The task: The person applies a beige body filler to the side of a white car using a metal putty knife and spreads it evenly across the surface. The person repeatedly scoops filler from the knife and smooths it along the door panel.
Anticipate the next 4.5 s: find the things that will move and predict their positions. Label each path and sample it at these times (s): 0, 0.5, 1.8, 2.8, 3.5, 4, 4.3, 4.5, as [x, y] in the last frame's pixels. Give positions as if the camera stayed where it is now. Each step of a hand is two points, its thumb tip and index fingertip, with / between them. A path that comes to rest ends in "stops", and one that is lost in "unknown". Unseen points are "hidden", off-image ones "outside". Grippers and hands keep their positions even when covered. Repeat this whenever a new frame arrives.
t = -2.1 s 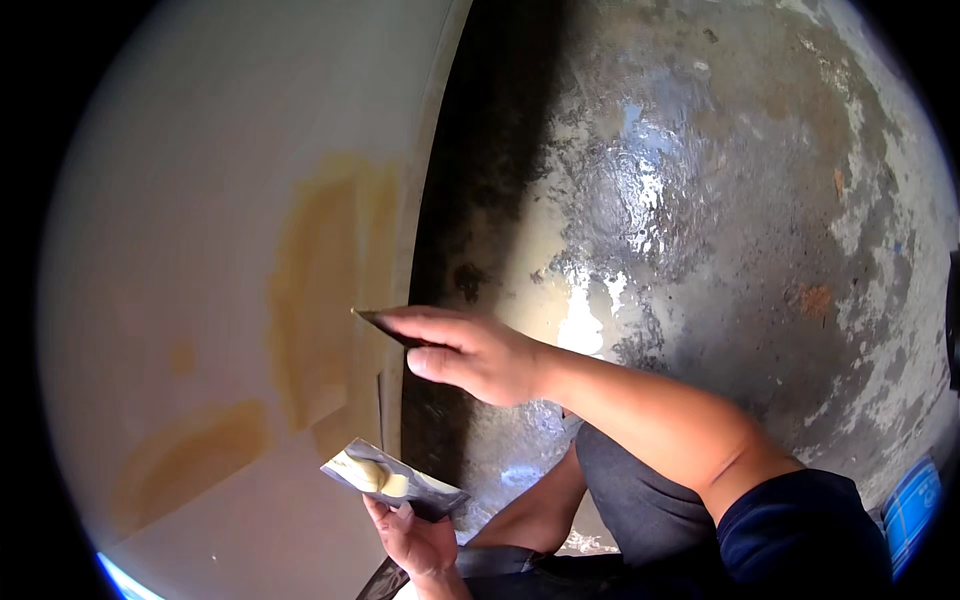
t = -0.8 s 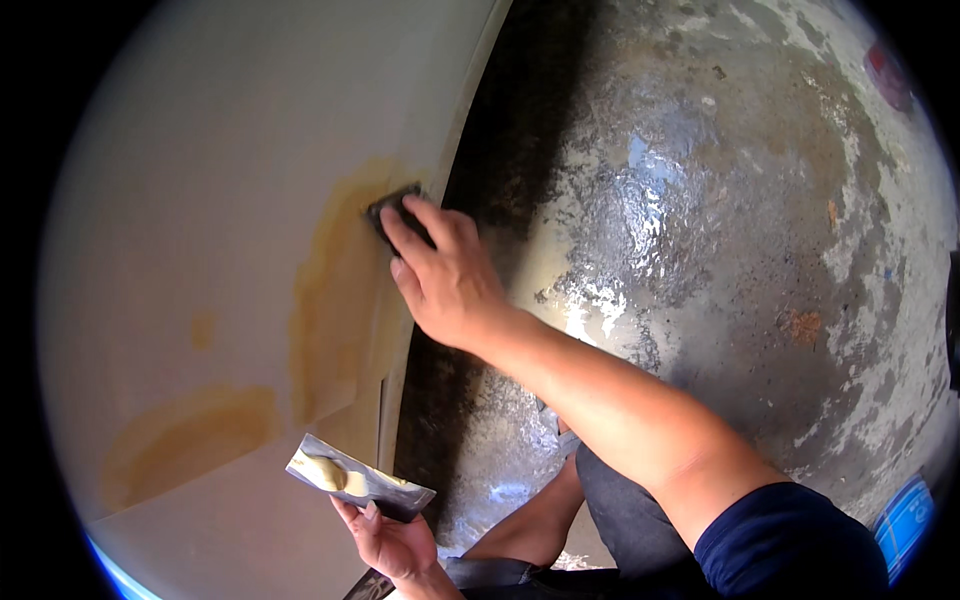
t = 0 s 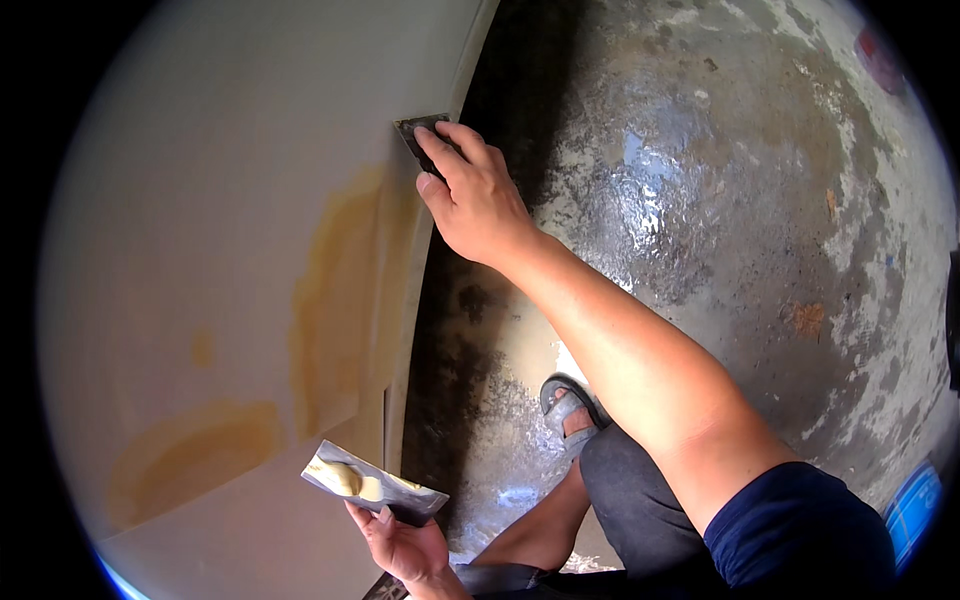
metal putty blade loaded with beige filler: [375, 484] [373, 486] [382, 483] [338, 485] [444, 378] [423, 366] stops
dark metal putty spreader: [430, 147] [398, 163] [419, 220] [549, 386] [512, 112] [452, 99] stops
left hand: [384, 516]/[345, 478] [384, 517]/[344, 478] [393, 521]/[351, 474] [387, 533]/[308, 491] [456, 421]/[413, 365] [437, 399]/[396, 352] [435, 405]/[394, 357] [436, 407]/[392, 357]
right hand: [427, 179]/[426, 135] [412, 208]/[394, 162] [436, 255]/[415, 214] [585, 438]/[549, 414] [527, 160]/[507, 116] [468, 131]/[434, 113] stops

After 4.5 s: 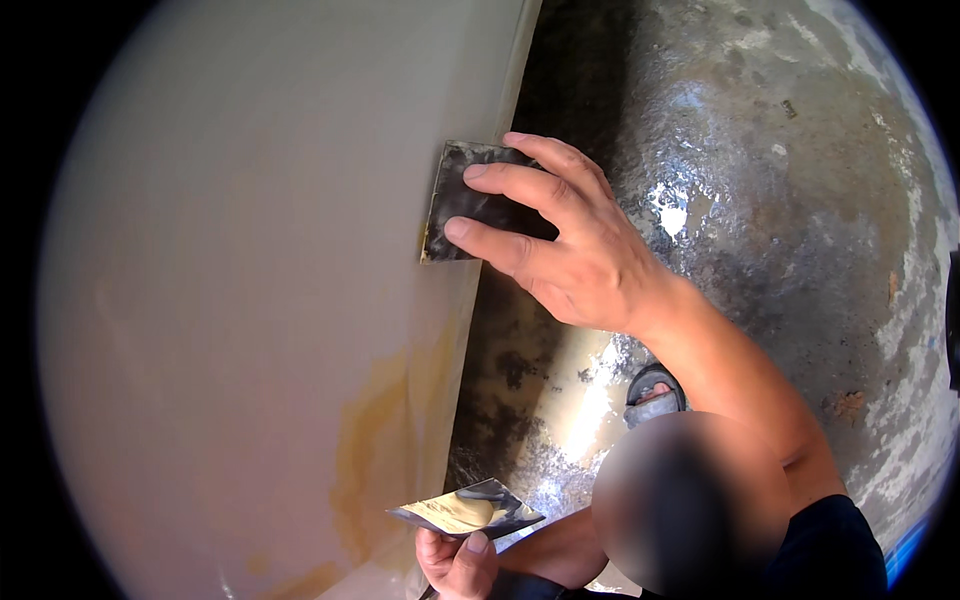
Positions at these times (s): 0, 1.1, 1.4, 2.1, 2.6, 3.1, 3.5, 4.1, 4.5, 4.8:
metal putty blade loaded with beige filler: [466, 511] [464, 512] [465, 508] [464, 509] [465, 511] [463, 513] [461, 514] [442, 495] [413, 514] [518, 527]
dark metal putty spreader: [483, 204] [491, 225] [478, 219] [486, 214] [489, 226] [482, 216] [470, 220] [543, 485] [583, 425] [545, 455]
right hand: [513, 245]/[459, 239] [519, 280]/[475, 258] [510, 267]/[458, 252] [516, 269]/[464, 250] [518, 273]/[466, 258] [504, 255]/[452, 246] [505, 274]/[449, 253] [601, 541]/[553, 503] [614, 468]/[582, 411] [596, 412]/[509, 408]

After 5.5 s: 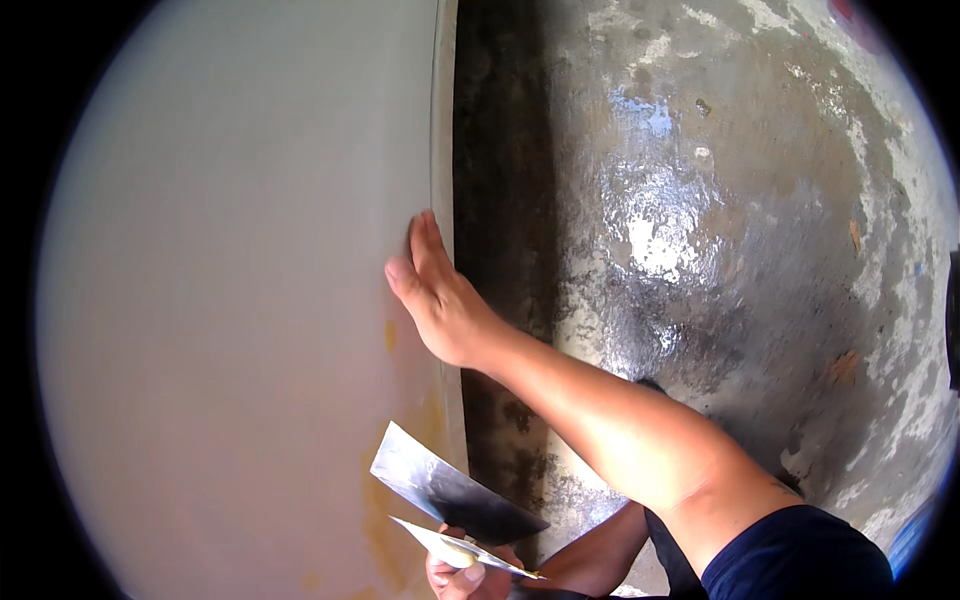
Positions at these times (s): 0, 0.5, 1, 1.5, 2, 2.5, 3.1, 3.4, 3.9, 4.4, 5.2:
metal putty blade loaded with beige filler: [462, 550] [466, 546] [476, 545] [458, 554] [424, 592] outside outside outside outside outside outside
dark metal putty spreader: [450, 487] [453, 485] [458, 477] [435, 493] [398, 528] [376, 550] [385, 571] outside outside outside outside
left hand: [471, 573]/[447, 525] [474, 572]/[452, 526] [478, 571]/[450, 524] [465, 578]/[432, 534] outside/[409, 561] outside/[389, 578] outside outside outside outside outside

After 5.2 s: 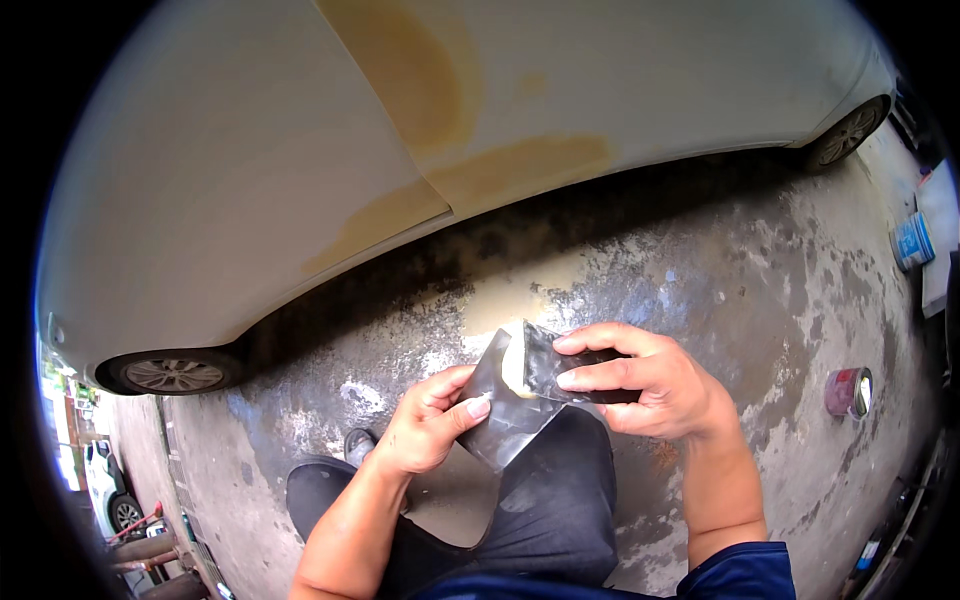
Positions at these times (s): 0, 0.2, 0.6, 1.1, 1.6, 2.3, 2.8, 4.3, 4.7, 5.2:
metal putty blade loaded with beige filler: [506, 400] [473, 361] [424, 326] [342, 325] [333, 333] [336, 330] [337, 325] [292, 309] stops
dark metal putty spreader: [576, 367] [565, 325] [477, 317] [514, 268] [520, 212] [484, 280] [459, 287] [380, 244] [378, 245] [391, 226]
left hand: [484, 405]/[497, 373] [452, 382]/[457, 346] [415, 351]/[416, 313] [333, 341]/[329, 309] [324, 349]/[321, 317] [324, 347]/[324, 312] [325, 345]/[326, 311] [280, 329]/[280, 299] stops
right hand: [606, 404]/[566, 382] [574, 365]/[564, 330] [476, 362]/[467, 330] [500, 282]/[522, 259] [513, 221]/[523, 204] [493, 269]/[484, 254] [461, 288]/[458, 265] [377, 269]/[363, 240] [377, 272]/[363, 244] [393, 251]/[376, 222]

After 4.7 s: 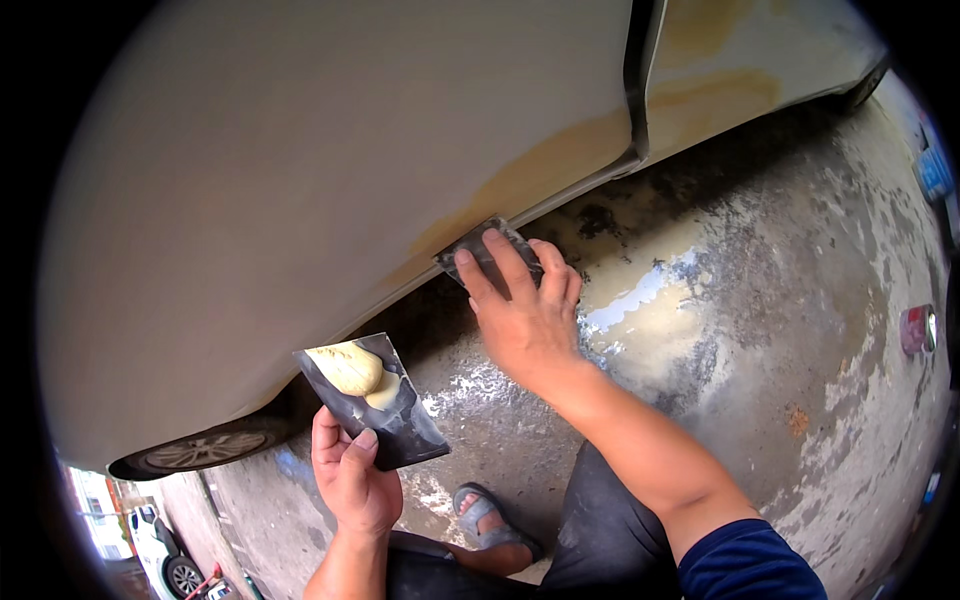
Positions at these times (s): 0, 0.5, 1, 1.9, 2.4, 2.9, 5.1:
metal putty blade loaded with beige filler: [370, 399] [372, 405] [378, 407] [377, 364] [372, 357] [329, 373] [359, 379]
dark metal putty spreader: [489, 259] [525, 228] [555, 184] [508, 409] [469, 388] [569, 186] [553, 212]
left hand: [364, 441]/[345, 388] [365, 446]/[348, 393] [370, 446]/[353, 396] [391, 428]/[356, 362] [397, 433]/[366, 362] [354, 438]/[304, 377] [370, 441]/[330, 374]
right hand: [493, 301]/[467, 264] [531, 268]/[502, 225] [551, 234]/[534, 182] [532, 473]/[507, 442] [497, 459]/[468, 417] [557, 250]/[569, 182] [548, 266]/[530, 212]

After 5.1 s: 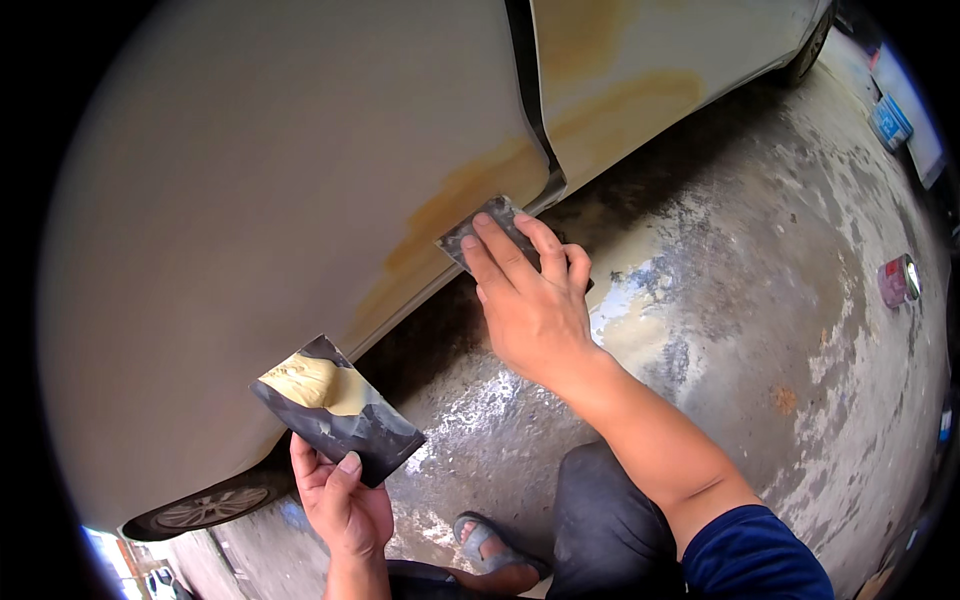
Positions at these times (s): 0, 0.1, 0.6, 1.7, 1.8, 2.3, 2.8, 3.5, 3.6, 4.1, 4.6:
metal putty blade loaded with beige filler: [339, 409] [338, 411] [326, 416] [322, 415] [329, 418] [301, 430] [294, 430] [296, 430] [299, 433] stops
dark metal putty spreader: [492, 242] [452, 254] [421, 304] [392, 469] [413, 443] [386, 320] [414, 283] [446, 287] [453, 293] [473, 269] [497, 242]
left hand: [353, 465]/[313, 408] [351, 463]/[310, 407] [338, 464]/[298, 412] [338, 470]/[314, 416] [342, 469]/[317, 414] [305, 477]/[274, 422] [297, 480]/[265, 431] [302, 479]/[269, 428] [302, 479]/[270, 427] stops
right hand: [495, 290]/[470, 245] [468, 309]/[440, 266] [440, 342]/[410, 313] [424, 503]/[384, 469] [436, 494]/[401, 467] [410, 357]/[372, 334] [427, 331]/[392, 305] [456, 325]/[427, 295] [464, 324]/[437, 292] [485, 309]/[456, 272] [505, 284]/[483, 238]

